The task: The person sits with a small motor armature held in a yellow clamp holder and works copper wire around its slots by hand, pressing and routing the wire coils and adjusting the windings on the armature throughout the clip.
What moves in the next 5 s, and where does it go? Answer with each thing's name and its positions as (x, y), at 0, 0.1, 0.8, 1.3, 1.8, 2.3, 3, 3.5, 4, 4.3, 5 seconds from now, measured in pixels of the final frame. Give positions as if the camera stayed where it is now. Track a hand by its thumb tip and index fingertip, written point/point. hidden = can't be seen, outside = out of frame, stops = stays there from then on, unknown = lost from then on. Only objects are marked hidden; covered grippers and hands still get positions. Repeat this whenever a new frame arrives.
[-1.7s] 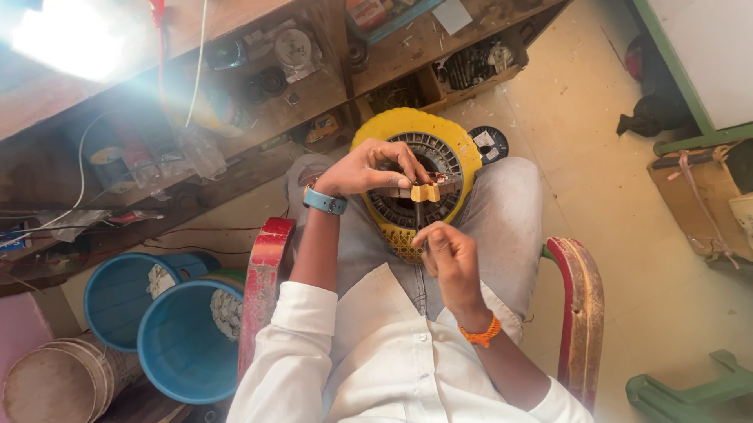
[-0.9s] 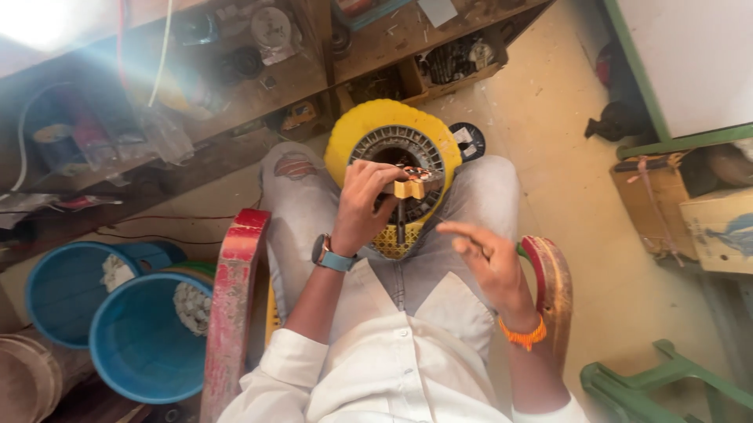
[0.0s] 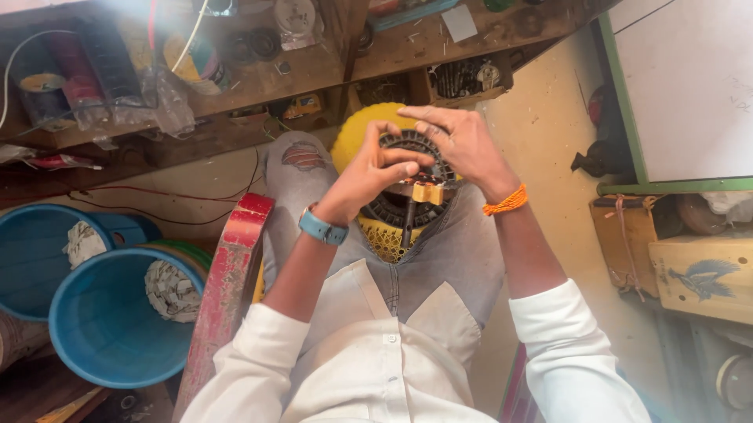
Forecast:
thin copper wire: (406, 123) (414, 130) (395, 258) (464, 209) (404, 130) (426, 190) (399, 256) (470, 184) (409, 133) (416, 129) (409, 254)
left hand: (408, 162)/(394, 135) (406, 161)/(399, 135) (419, 181)/(424, 159) (409, 198)/(423, 180) (406, 200)/(423, 177) (411, 178)/(409, 161) (415, 205)/(423, 176) (408, 199)/(420, 177) (410, 184)/(405, 129) (420, 162)/(414, 117) (417, 174)/(423, 169)
right hand: (420, 125)/(406, 108) (435, 137)/(422, 125) (399, 268)/(393, 258) (491, 220)/(471, 214) (417, 128)/(400, 127) (448, 191)/(433, 182) (401, 265)/(399, 258) (492, 195)/(474, 191) (418, 130)/(407, 123) (429, 129)/(419, 119) (414, 258)/(412, 255)

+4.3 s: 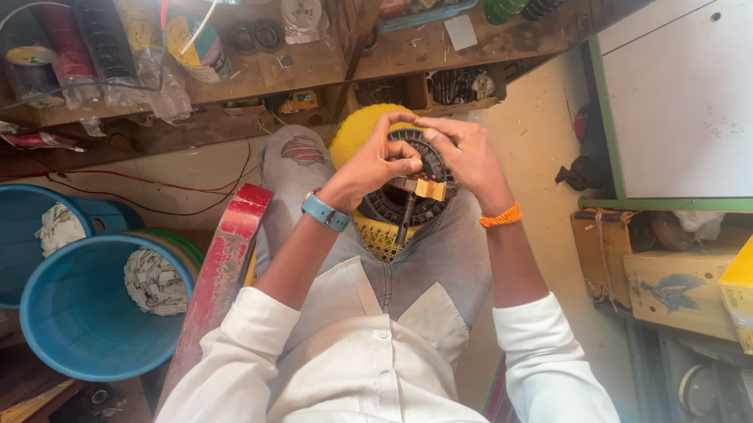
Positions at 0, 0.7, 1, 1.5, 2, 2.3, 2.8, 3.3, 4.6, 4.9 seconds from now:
thin copper wire: (415, 130) (402, 253) (412, 261) (442, 171) (407, 139) (425, 158) (398, 251) (448, 222) (422, 209) (422, 212)
left hand: (418, 164)/(413, 120) (415, 174)/(421, 171) (412, 206)/(427, 178) (407, 197)/(419, 180) (410, 194)/(408, 170) (411, 173)/(403, 157) (413, 188)/(411, 167) (408, 199)/(419, 180) (413, 169)/(405, 163) (410, 168)/(415, 161)
right hand: (429, 132)/(419, 121) (406, 257)/(403, 255) (419, 265)/(412, 260) (459, 176)/(441, 168) (418, 134)/(407, 132) (443, 163)/(432, 154) (400, 254)/(398, 250) (460, 232)/(455, 222) (424, 210)/(428, 203) (428, 215)/(426, 209)

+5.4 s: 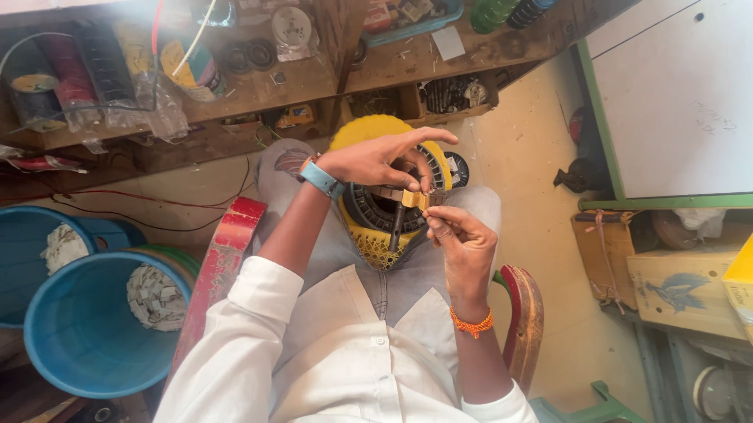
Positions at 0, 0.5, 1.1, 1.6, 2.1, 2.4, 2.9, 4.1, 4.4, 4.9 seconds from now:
thin copper wire: (425, 211) (407, 227) (392, 235) (421, 253) (428, 181) (418, 168) (429, 184) (409, 222) (407, 242) (441, 188)
left hand: (422, 193)/(460, 140) (412, 176)/(432, 108) (407, 186)/(432, 144) (406, 212)/(413, 187) (396, 204)/(407, 189) (398, 203)/(401, 186) (397, 206)/(398, 189) (401, 189)/(405, 171) (407, 214)/(413, 175) (398, 204)/(403, 185)
right hand: (430, 216)/(429, 207) (418, 229)/(430, 210) (394, 242)/(389, 242) (426, 259)/(422, 254) (434, 182)/(434, 174) (423, 167)/(425, 160) (433, 186)/(440, 180) (411, 223)/(421, 222) (410, 243)/(412, 242) (447, 190)/(453, 186)

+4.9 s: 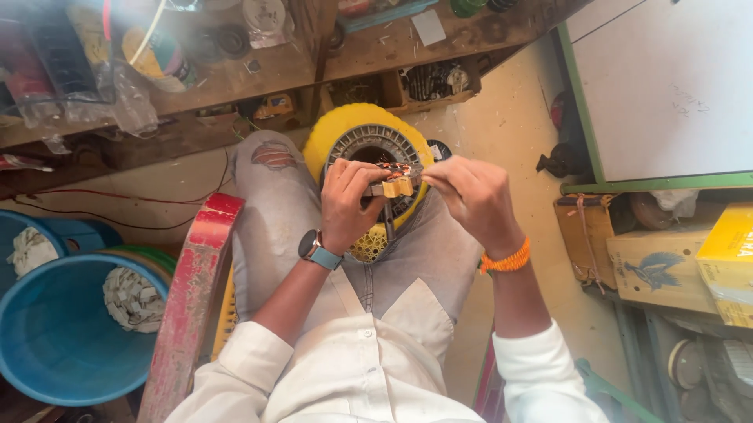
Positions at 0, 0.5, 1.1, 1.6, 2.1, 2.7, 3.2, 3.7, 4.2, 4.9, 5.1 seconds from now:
thin copper wire: (421, 176) (376, 142) (392, 207) (383, 220) (442, 219) (409, 168) (364, 129) (402, 189) (391, 207) (390, 243) (412, 247)
left hand: (379, 194)/(384, 175) (377, 179)/(360, 136) (385, 178)/(383, 158) (386, 176)/(382, 160) (385, 196)/(390, 174) (382, 194)/(388, 176) (383, 198)/(371, 157) (380, 178)/(373, 165) (377, 179)/(367, 169) (385, 205)/(384, 167) (392, 201)/(393, 174)
right hand: (427, 179)/(434, 174) (378, 142)/(388, 135) (392, 206)/(402, 200) (387, 224)/(388, 223) (449, 221)/(448, 216) (421, 169)/(413, 167) (367, 127)/(365, 121) (407, 187)/(408, 181) (396, 209)/(401, 206) (392, 243)/(398, 248) (415, 248)/(421, 248)

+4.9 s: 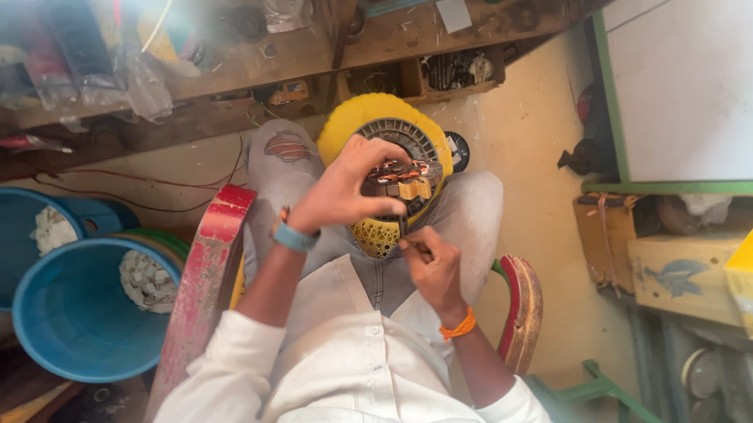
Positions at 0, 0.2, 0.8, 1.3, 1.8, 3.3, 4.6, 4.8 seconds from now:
thin copper wire: (402, 241) (425, 245) (431, 171) (400, 140) (396, 168) (438, 178) (422, 204) (448, 202)
left hand: (400, 203)/(400, 165) (407, 199)/(409, 172) (400, 193)/(401, 168) (399, 193)/(402, 171) (392, 167)/(384, 146) (412, 203)/(406, 187) (397, 180)/(404, 163) (396, 178)/(402, 161)
right hand: (405, 240)/(410, 246) (428, 247)/(434, 247) (439, 171)/(438, 169) (403, 136)/(410, 134) (405, 170)/(412, 170) (446, 179)/(448, 172) (430, 209)/(433, 199) (453, 203)/(461, 202)

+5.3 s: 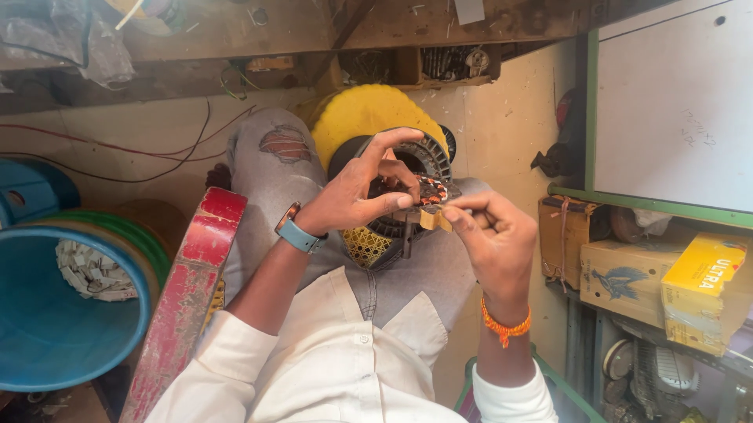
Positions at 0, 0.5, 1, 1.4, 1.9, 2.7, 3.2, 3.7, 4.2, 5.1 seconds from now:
thin copper wire: (442, 207) (433, 229) (409, 237) (446, 236) (445, 192) (433, 198) (428, 241) (459, 235) (431, 173) (423, 219)
left hand: (410, 203)/(420, 136) (414, 207)/(422, 130) (414, 214)/(427, 177) (401, 214)/(427, 193) (405, 216)/(422, 191) (414, 185)/(415, 163) (421, 185)/(420, 165) (408, 208)/(426, 189) (408, 206)/(423, 187) (411, 184)/(405, 174)
right hand: (448, 211)/(452, 208) (437, 231)/(445, 229) (411, 239)/(416, 242) (449, 240)/(454, 237) (451, 189)/(458, 188) (443, 207)/(461, 204) (431, 243)/(434, 244) (463, 242)/(465, 234) (436, 171)/(443, 166) (428, 225)/(442, 222)

